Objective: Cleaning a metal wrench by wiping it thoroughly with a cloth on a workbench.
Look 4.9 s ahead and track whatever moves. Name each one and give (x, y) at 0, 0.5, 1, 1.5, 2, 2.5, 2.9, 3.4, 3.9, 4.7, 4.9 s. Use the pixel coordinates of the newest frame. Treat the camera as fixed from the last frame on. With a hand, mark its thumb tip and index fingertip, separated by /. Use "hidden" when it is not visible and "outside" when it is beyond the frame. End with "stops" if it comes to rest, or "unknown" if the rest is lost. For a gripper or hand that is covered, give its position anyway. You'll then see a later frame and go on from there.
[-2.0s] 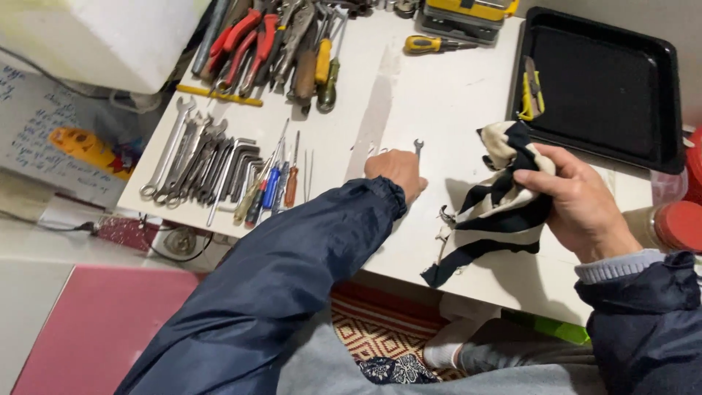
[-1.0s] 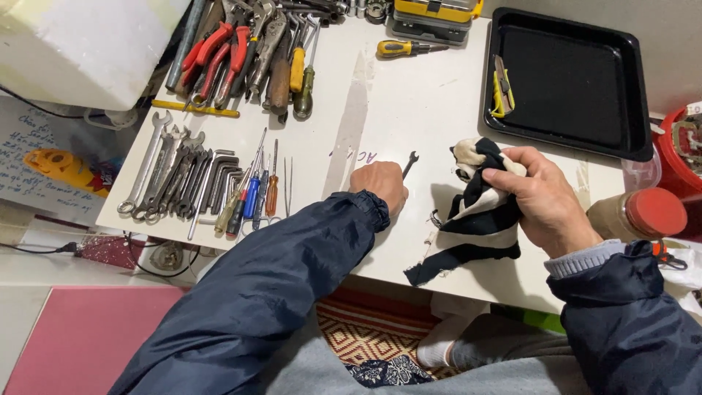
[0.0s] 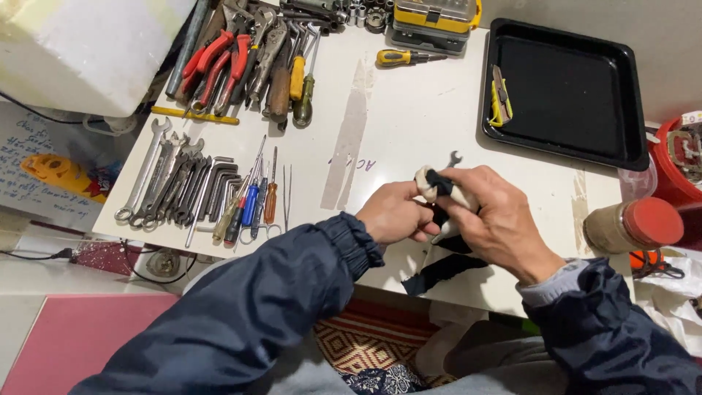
small dark open-end wrench: (442, 178) (431, 174) (440, 166) (435, 167) (427, 178) (421, 198) (447, 204) (442, 195) (439, 163) (441, 184) (444, 162)
black and white striped cloth: (444, 217) (434, 219) (435, 208) (430, 202) (464, 180) (465, 218) (475, 205) (472, 203) (444, 210) (455, 199) (448, 210)
left hand: (427, 212)/(434, 200) (411, 212)/(419, 199) (415, 208)/(422, 194) (413, 206)/(419, 194) (412, 204)/(418, 190) (403, 200)/(415, 191) (430, 216)/(437, 205) (428, 207)/(433, 200) (428, 184)/(433, 177) (438, 190)/(439, 181) (430, 188)/(434, 178)
right hand: (443, 200)/(439, 173) (428, 206)/(423, 184) (426, 187)/(427, 166) (418, 183)/(419, 168) (494, 133)/(490, 119) (458, 203)/(452, 180) (469, 177)/(472, 162) (463, 164)/(473, 147) (447, 184)/(439, 163) (464, 165)/(455, 145) (443, 181)/(431, 163)

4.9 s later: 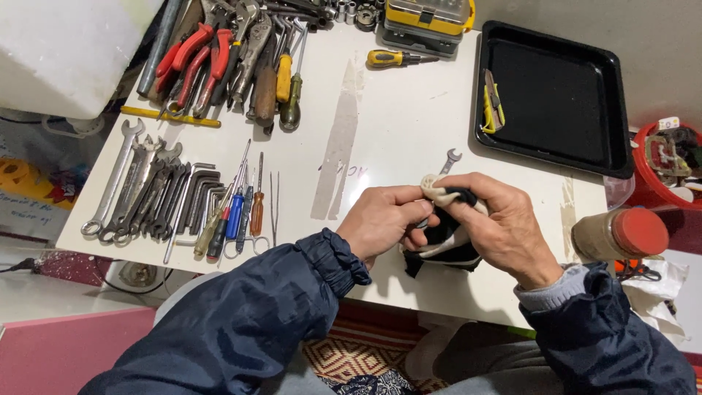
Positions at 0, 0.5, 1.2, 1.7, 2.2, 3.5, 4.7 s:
small dark open-end wrench: (442, 176) (440, 167) (443, 163) (444, 165) (449, 166) (435, 184) (448, 195)
black and white striped cloth: (448, 228) (442, 223) (439, 224) (441, 226) (445, 233) (457, 214) (469, 221)
right hand: (442, 197)/(431, 179) (446, 199)/(432, 178) (449, 196)/(436, 179) (447, 198)/(434, 183) (448, 201)/(434, 184) (468, 159)/(464, 148) (491, 152)/(485, 148)

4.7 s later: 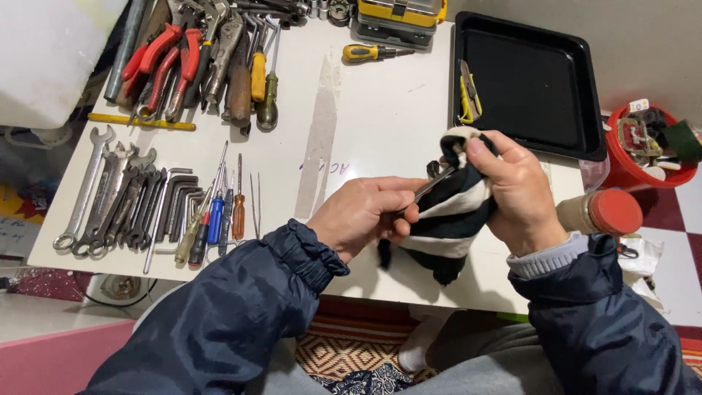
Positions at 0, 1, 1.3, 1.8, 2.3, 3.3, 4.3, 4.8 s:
small dark open-end wrench: (428, 187) (417, 175) (421, 179) (429, 185) (425, 181) (416, 162) (429, 212) (438, 202)
black and white striped cloth: (450, 211) (446, 212) (443, 210) (453, 212) (464, 214) (430, 231) (453, 211) (459, 214)
left hand: (409, 196)/(420, 185) (389, 184)/(411, 171) (403, 193)/(421, 174) (408, 193)/(415, 167) (405, 172)/(424, 176) (417, 205)/(425, 191) (415, 210)/(426, 205) (432, 216)/(443, 207)
right hand: (467, 141)/(461, 137) (472, 150)/(472, 132) (452, 157)/(452, 140) (482, 145)/(480, 137) (483, 157)/(485, 138) (432, 188)/(429, 166) (448, 173)/(441, 162) (461, 161)/(471, 146)

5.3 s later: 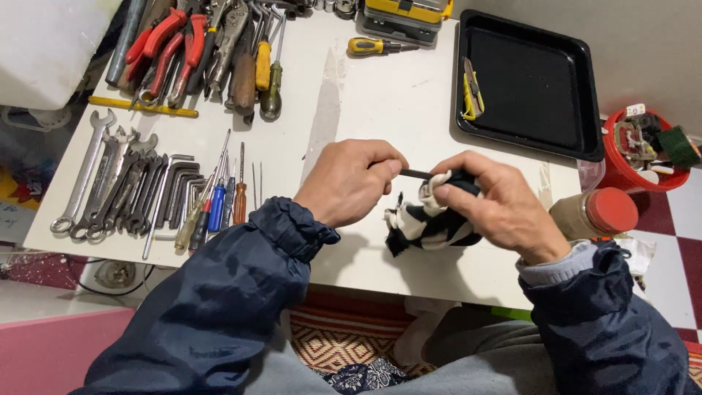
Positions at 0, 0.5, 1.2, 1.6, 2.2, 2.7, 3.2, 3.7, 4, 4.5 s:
small dark open-end wrench: (414, 173) (436, 179) (422, 179) (419, 173) (428, 171) (432, 176) (421, 164) (423, 156) (432, 150) (431, 170)
black and white striped cloth: (435, 219) (455, 204) (433, 199) (438, 203) (458, 195) (444, 204) (452, 192) (448, 199) (430, 216) (434, 217)
left hand: (393, 162)/(406, 166) (423, 187)/(434, 187) (410, 185)/(419, 183) (404, 182)/(412, 180) (409, 184)/(422, 188) (409, 199)/(415, 200) (404, 179)/(409, 174) (405, 173)/(417, 173) (412, 177)/(419, 164) (418, 183)/(423, 176)
right hand: (436, 187)/(433, 167) (476, 140)/(472, 133) (445, 168)/(433, 155) (447, 170)/(441, 153) (486, 145)/(485, 127) (453, 147)/(456, 138) (482, 140)/(493, 126) (463, 141)/(466, 126) (433, 162)/(431, 147) (437, 163)/(440, 150)

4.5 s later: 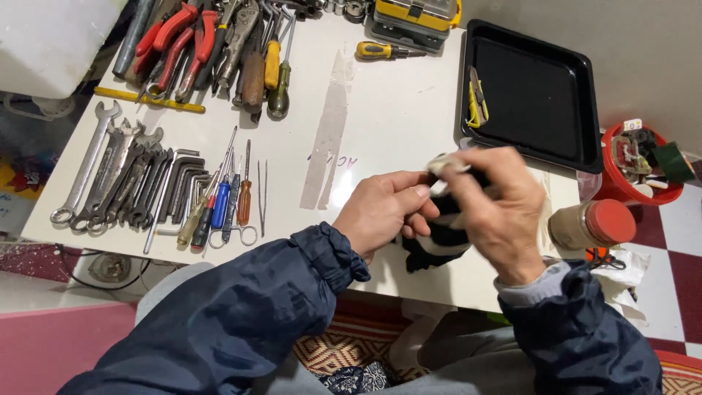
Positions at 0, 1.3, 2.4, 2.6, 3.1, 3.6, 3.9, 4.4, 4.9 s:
small dark open-end wrench: (439, 176) (425, 192) (408, 172) (385, 150) (413, 152) (421, 186) (432, 167) (437, 186) (427, 194)
black and white striped cloth: (442, 222) (451, 236) (440, 238) (442, 231) (432, 209) (437, 215) (429, 227) (453, 194) (450, 226)
left hand: (426, 187)/(430, 180) (402, 193)/(415, 191) (432, 171)/(433, 185) (412, 153)/(417, 165) (406, 176)/(412, 163) (422, 202)/(426, 188) (416, 201)/(423, 192) (424, 211)/(430, 194) (403, 199)/(415, 188)
right hand: (446, 168)/(450, 156) (457, 186)/(448, 177) (449, 179)/(444, 168) (458, 170)/(465, 158) (447, 183)/(470, 151) (443, 168)/(441, 153) (427, 188)/(423, 177) (495, 142)/(487, 133) (453, 195)/(459, 189)

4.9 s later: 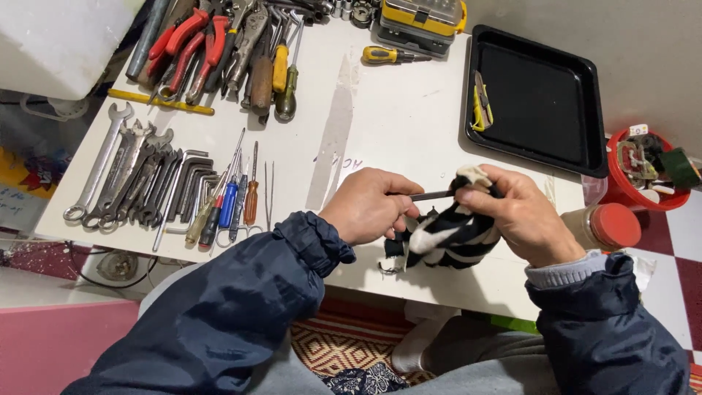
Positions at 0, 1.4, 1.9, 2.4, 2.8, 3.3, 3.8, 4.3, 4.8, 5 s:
small dark open-end wrench: (430, 196) (441, 181) (445, 193) (442, 195) (434, 183) (431, 191) (431, 193) (416, 183) (412, 183) (422, 173)
black and white striped cloth: (452, 228) (452, 214) (463, 216) (458, 222) (449, 220) (447, 219) (448, 222) (438, 222) (434, 226) (420, 234)
left hand: (406, 201)/(418, 190) (430, 186)/(436, 177) (433, 203)/(450, 202) (430, 199)/(452, 199) (426, 189)/(439, 180) (425, 194)/(434, 182) (427, 191)/(441, 182) (404, 150)/(428, 178) (396, 143)/(425, 174) (393, 144)/(426, 176)
right hand: (455, 197)/(461, 192) (472, 155)/(470, 143) (491, 149)/(486, 149) (474, 152)/(469, 140) (462, 163)/(470, 159) (455, 164)/(455, 153) (461, 162)/(462, 151) (449, 163)/(450, 157) (443, 165)/(442, 158) (412, 187)/(409, 182)

